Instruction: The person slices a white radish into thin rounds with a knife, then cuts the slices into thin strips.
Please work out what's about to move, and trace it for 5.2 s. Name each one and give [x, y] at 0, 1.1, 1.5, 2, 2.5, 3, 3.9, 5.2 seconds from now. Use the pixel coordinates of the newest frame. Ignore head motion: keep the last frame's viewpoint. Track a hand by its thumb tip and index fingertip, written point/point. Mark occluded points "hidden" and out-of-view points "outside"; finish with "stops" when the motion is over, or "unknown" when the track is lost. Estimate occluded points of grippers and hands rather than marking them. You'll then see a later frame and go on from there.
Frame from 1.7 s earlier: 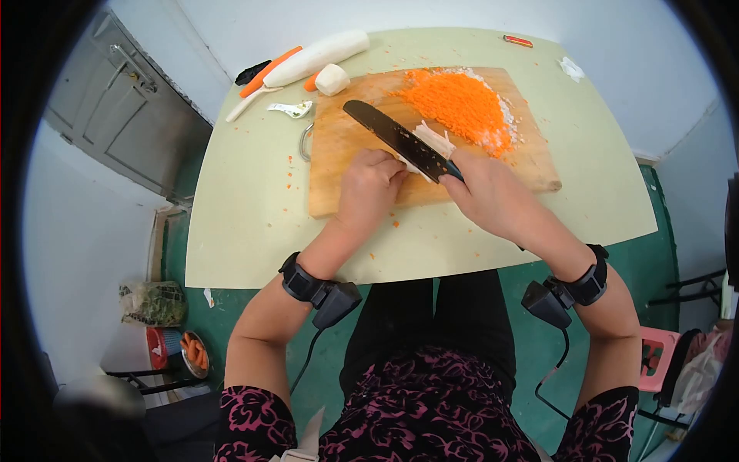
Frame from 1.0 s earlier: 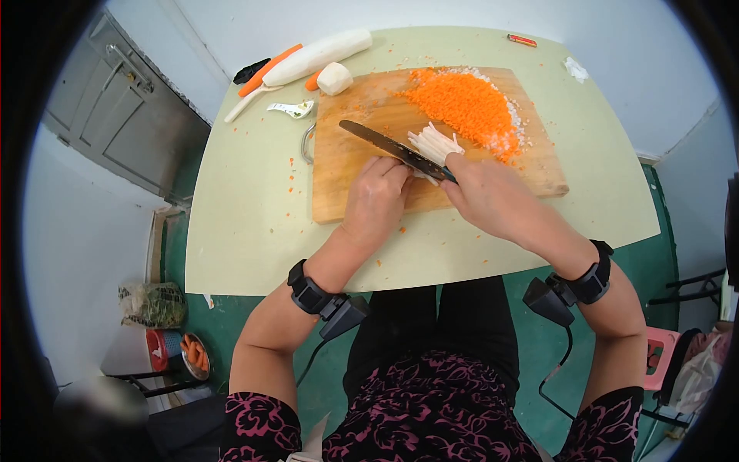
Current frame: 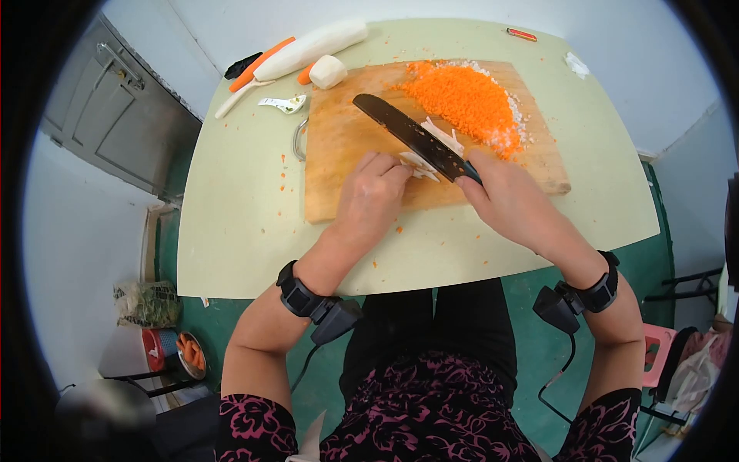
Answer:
black kitchen knife with dark teal handle: [430, 148] [417, 156] [422, 158] [421, 154] [421, 157] [429, 141] [440, 120] [476, 100]
bunch of white radish strips: [440, 140] [437, 155] stops
left hand: [399, 177]/[406, 172] [399, 182]/[411, 173] [400, 182]/[412, 173] [400, 181]/[410, 173] [400, 181]/[410, 173] [400, 179]/[407, 173] [363, 69]/[416, 88] [397, 103]/[390, 86]
right hand: [466, 182]/[479, 178] [454, 187]/[467, 185] [451, 185]/[466, 179] [448, 172]/[458, 171] [450, 177]/[462, 181] [446, 157]/[457, 164] [469, 146]/[468, 147] [487, 126]/[494, 132]

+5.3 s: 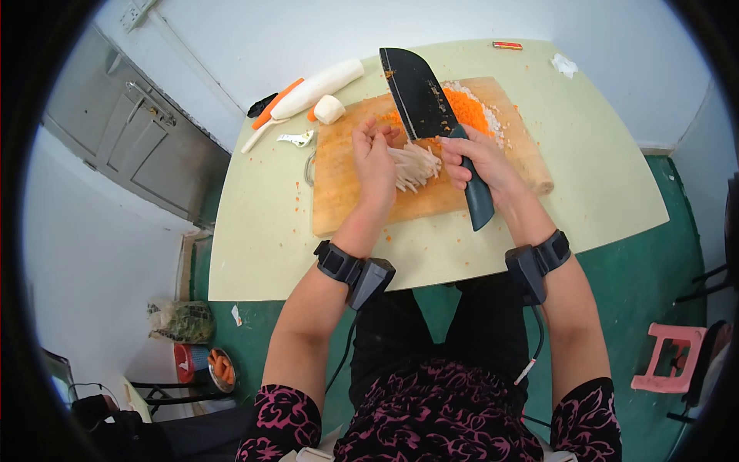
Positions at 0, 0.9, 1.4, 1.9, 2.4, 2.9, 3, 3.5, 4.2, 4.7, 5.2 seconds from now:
black kitchen knife with dark teal handle: [432, 119] [416, 127] [421, 125] [444, 110] [444, 114] [430, 118] [416, 120] [425, 184] [536, 162] [513, 165] [511, 166]
left hand: [378, 129]/[372, 118] [344, 93]/[417, 85] [327, 112]/[408, 104] [337, 118]/[377, 128] [369, 118]/[387, 133] [345, 132]/[362, 125] [316, 131]/[335, 121] [342, 132]/[340, 122] [422, 181]/[442, 163] [417, 153]/[421, 153] [419, 154]/[419, 152]
right hand: [443, 140]/[452, 143] [438, 151]/[440, 154] [439, 147]/[444, 152] [452, 133]/[457, 133] [451, 133]/[458, 137] [437, 148]/[442, 150] [433, 153]/[441, 148] [471, 200]/[474, 187] [533, 200]/[534, 206] [516, 200]/[517, 205] [513, 205]/[514, 206]

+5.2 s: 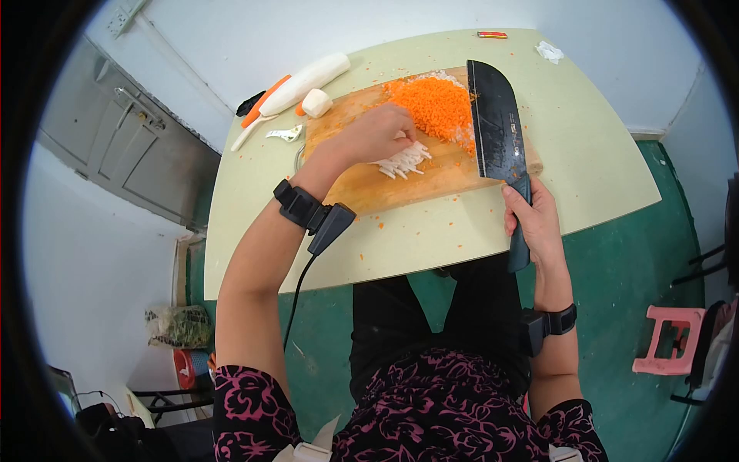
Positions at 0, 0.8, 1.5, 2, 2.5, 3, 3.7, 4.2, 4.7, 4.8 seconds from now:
black kitchen knife with dark teal handle: [500, 148] [499, 149] [498, 150] [496, 152] [494, 153] [492, 155] [471, 172] [460, 169] [453, 163] [451, 161]
bunch of white radish strips: [403, 159] [401, 160] [401, 154] [403, 157] [408, 158] [400, 143] stops
left hand: [408, 141]/[408, 140] [411, 145]/[411, 143] [394, 154]/[407, 128] [388, 176]/[419, 139] [400, 171]/[414, 142] [402, 158]/[388, 134] [404, 160]/[387, 129] [399, 159]/[384, 133] [396, 158]/[388, 136] [396, 158]/[389, 138]

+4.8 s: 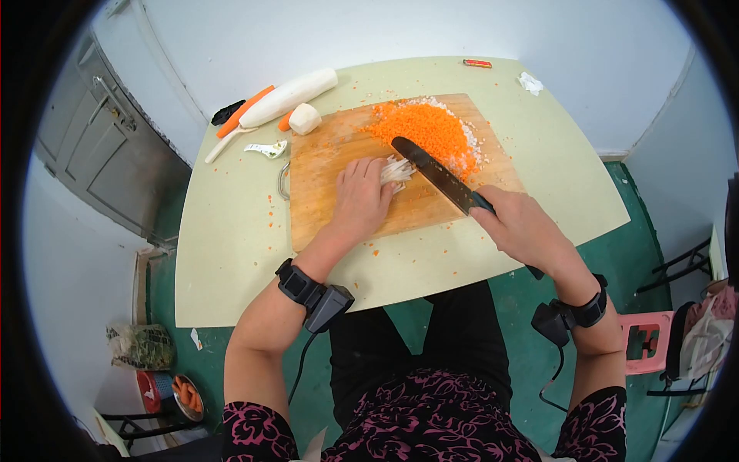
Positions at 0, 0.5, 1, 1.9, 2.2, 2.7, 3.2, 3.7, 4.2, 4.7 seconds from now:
black kitchen knife with dark teal handle: [454, 191] [450, 178] [445, 177] [435, 179] [430, 176] [426, 167] [419, 170] [420, 164] [409, 167] [421, 174]
left hand: [391, 184]/[384, 162] [388, 182]/[386, 163] [391, 179]/[386, 162] [393, 179]/[391, 171] [393, 180]/[393, 172] [391, 179]/[389, 172] [393, 179]/[393, 173] [392, 180]/[390, 173] [394, 181]/[392, 175] [390, 177]/[386, 170]
right hand: [477, 212]/[488, 212] [477, 201]/[486, 201] [474, 198]/[481, 193] [461, 201]/[469, 195] [453, 194]/[463, 195] [447, 181]/[458, 183] [435, 182]/[448, 186] [442, 177]/[455, 186] [425, 184]/[437, 183] [440, 186]/[452, 190]

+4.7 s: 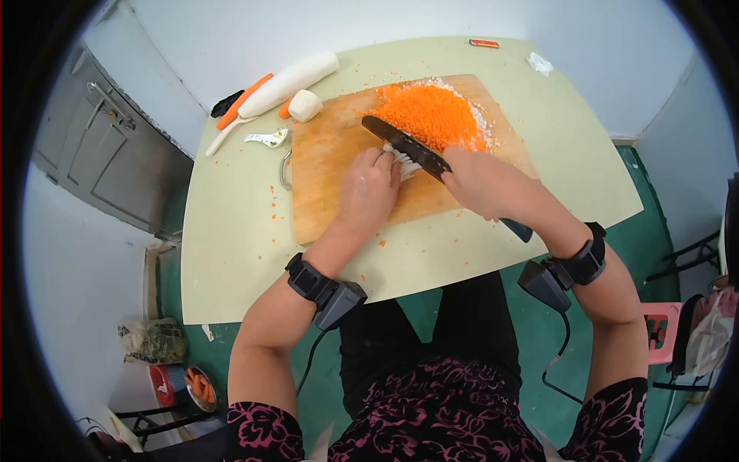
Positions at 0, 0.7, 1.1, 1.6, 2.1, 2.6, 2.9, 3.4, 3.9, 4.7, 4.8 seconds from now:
black kitchen knife with dark teal handle: [428, 161] [418, 158] [408, 142] [415, 156] [411, 156] [396, 143] [411, 141] [410, 158] [405, 139] [400, 156] [393, 151]
right hand: [448, 173]/[461, 178] [442, 175]/[455, 175] [427, 151]/[442, 160] [436, 170]/[453, 168] [432, 172]/[448, 173] [410, 156]/[424, 161] [430, 153]/[448, 158] [432, 171]/[447, 174] [424, 149]/[440, 158] [417, 170]/[430, 173] [406, 162]/[420, 164]

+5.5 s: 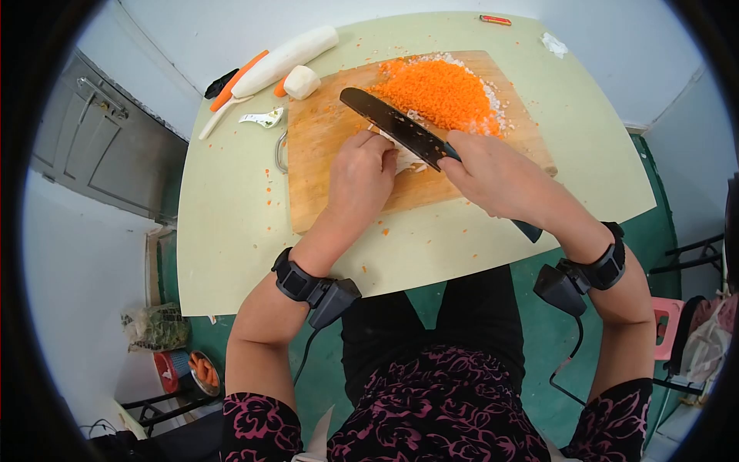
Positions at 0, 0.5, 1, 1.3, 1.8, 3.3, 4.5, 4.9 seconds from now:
black kitchen knife with dark teal handle: [420, 143] [411, 144] [419, 134] [420, 150] [419, 151] [415, 149] [409, 145] [397, 142]
bunch of white radish strips: [404, 158] [405, 161] [400, 155] [402, 160] [402, 157] [387, 159] stops
left hand: [390, 151]/[388, 148] [392, 156]/[393, 152] [398, 166]/[388, 148] [398, 167]/[391, 153] [398, 172]/[393, 158] [359, 144]/[353, 143] [392, 162]/[375, 156] [390, 168]/[378, 165]
right hand: [447, 161]/[461, 167] [437, 161]/[447, 164] [444, 151]/[464, 156] [449, 173]/[461, 171] [450, 175]/[460, 173] [440, 165]/[454, 170] [434, 162]/[449, 159] [413, 156]/[425, 150]

